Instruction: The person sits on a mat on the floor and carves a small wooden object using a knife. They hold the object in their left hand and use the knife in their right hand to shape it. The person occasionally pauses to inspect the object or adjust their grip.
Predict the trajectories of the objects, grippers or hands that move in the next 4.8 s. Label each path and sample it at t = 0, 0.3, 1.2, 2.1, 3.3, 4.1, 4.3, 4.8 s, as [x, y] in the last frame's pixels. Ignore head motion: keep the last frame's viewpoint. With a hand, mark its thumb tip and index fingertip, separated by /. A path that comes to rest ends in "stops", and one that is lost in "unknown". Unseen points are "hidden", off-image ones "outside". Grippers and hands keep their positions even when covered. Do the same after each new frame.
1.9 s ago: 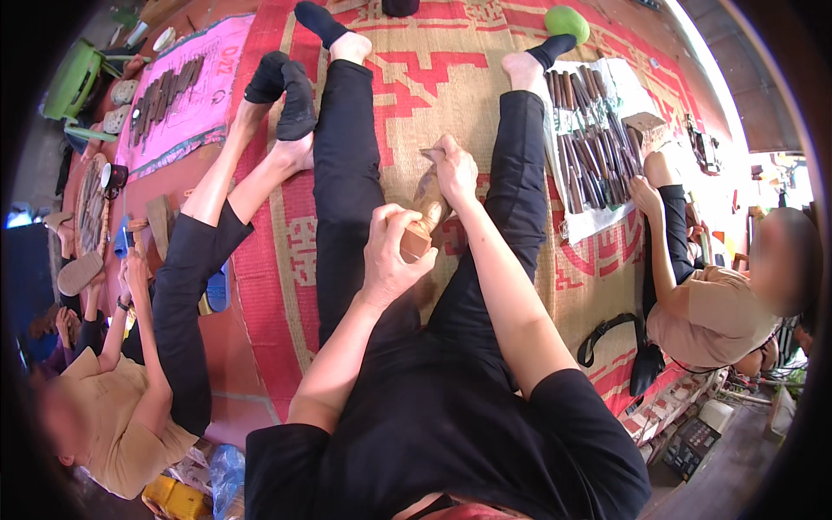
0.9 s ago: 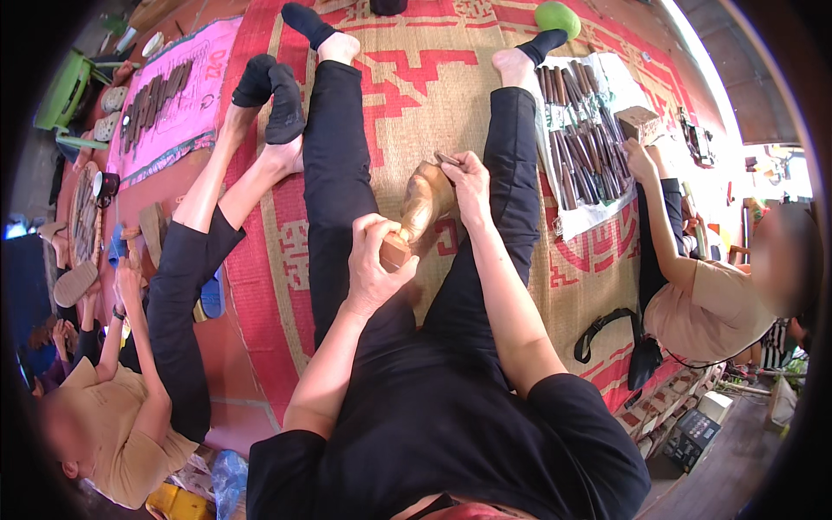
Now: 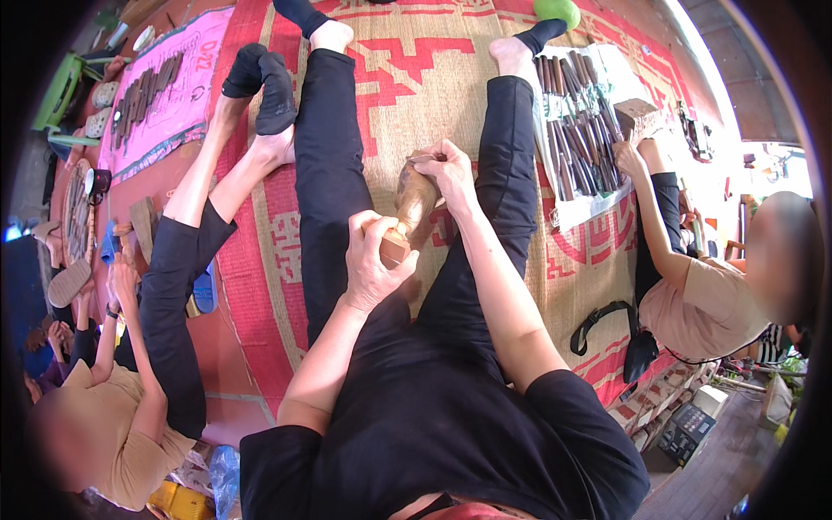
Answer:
small metal carving knife: [428, 157] [410, 150] [421, 152] [429, 143] [439, 161] [445, 140] [434, 159] [424, 151]
left hand: [412, 252]/[393, 220] [409, 248]/[391, 217] [408, 247]/[389, 215] [420, 248]/[409, 214] [430, 260]/[425, 230] [423, 251]/[411, 219] [415, 251]/[398, 218] [401, 242]/[379, 209]
right hand: [418, 165]/[422, 159] [400, 162]/[408, 154] [411, 158]/[418, 155] [422, 148]/[431, 147] [432, 163]/[442, 168] [437, 141]/[440, 143] [424, 163]/[430, 163] [417, 156]/[422, 155]

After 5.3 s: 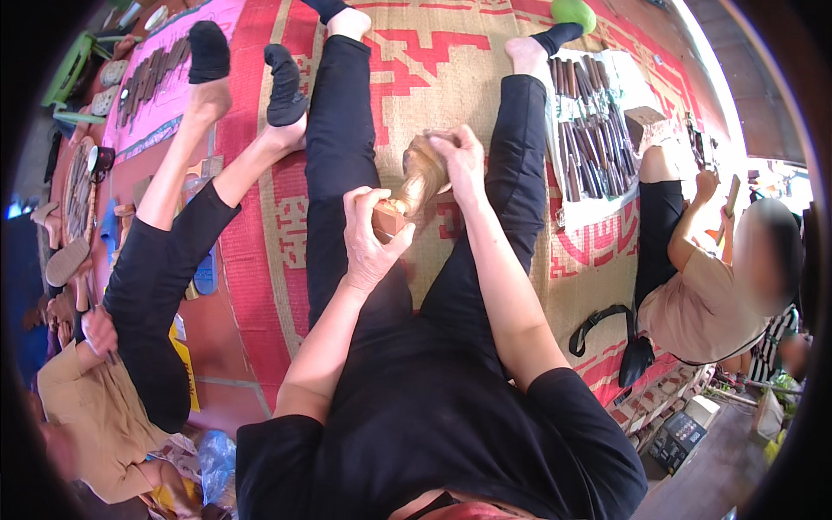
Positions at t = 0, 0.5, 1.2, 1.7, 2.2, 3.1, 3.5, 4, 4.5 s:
carved wooden figure: [412, 190] [417, 194] [412, 190] [412, 191] [412, 191] [414, 196] [419, 193] [416, 199] [427, 201]
left hand: [408, 225]/[386, 192] [414, 233]/[393, 199] [411, 225]/[387, 191] [412, 222]/[389, 189] [411, 224]/[387, 190] [413, 232]/[391, 197] [417, 234]/[395, 200] [416, 234]/[396, 199] [428, 244]/[413, 210]

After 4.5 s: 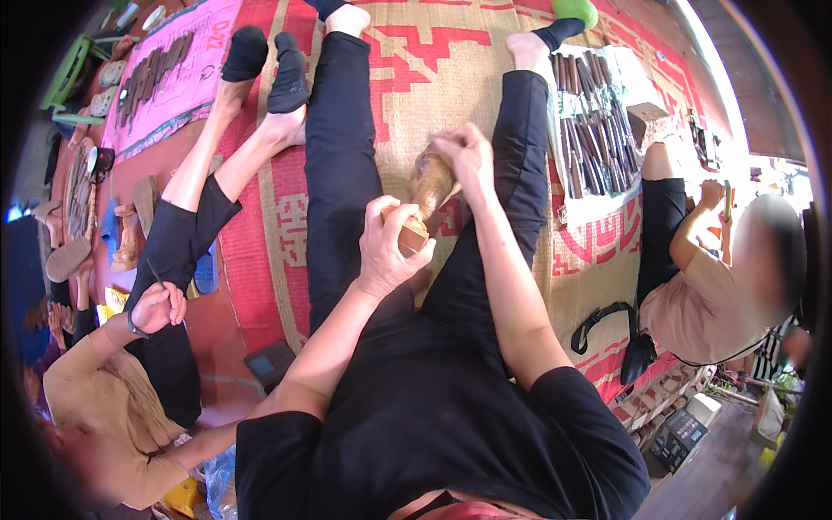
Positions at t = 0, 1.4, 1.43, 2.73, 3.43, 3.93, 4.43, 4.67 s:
small metal carving knife: [447, 138] [435, 136] [429, 141] [447, 125] [427, 139] [434, 139] [433, 137] [448, 123]
left hand: [428, 240]/[412, 206] [415, 230]/[395, 196] [416, 232]/[396, 197] [428, 240]/[414, 204] [420, 234]/[402, 197] [426, 238]/[413, 203] [422, 234]/[406, 199] [422, 237]/[404, 202]
right hand: [434, 141]/[443, 141] [424, 140]/[435, 137] [421, 140]/[433, 138] [433, 130]/[448, 131] [416, 137]/[431, 137] [423, 139]/[437, 139] [424, 137]/[440, 137] [436, 126]/[451, 129]

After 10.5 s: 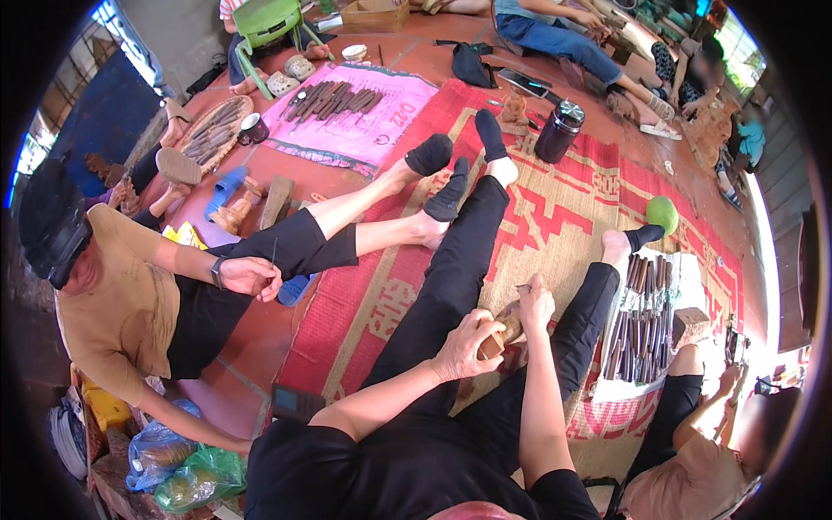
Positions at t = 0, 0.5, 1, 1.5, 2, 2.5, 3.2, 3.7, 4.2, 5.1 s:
small metal carving knife: [525, 287] [524, 292] [526, 294] [529, 291] [533, 284] [531, 283] [539, 294] [529, 300] [533, 291] [542, 289]

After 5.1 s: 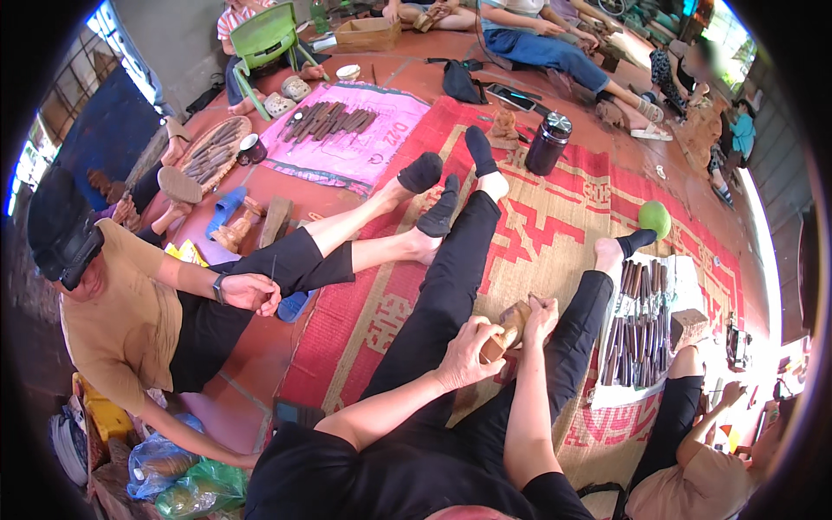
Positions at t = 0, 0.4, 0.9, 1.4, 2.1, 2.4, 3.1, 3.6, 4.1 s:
small metal carving knife: [538, 300] [527, 307] [524, 308] [523, 306] [527, 309] [535, 302] [528, 307] [543, 310] [537, 300]

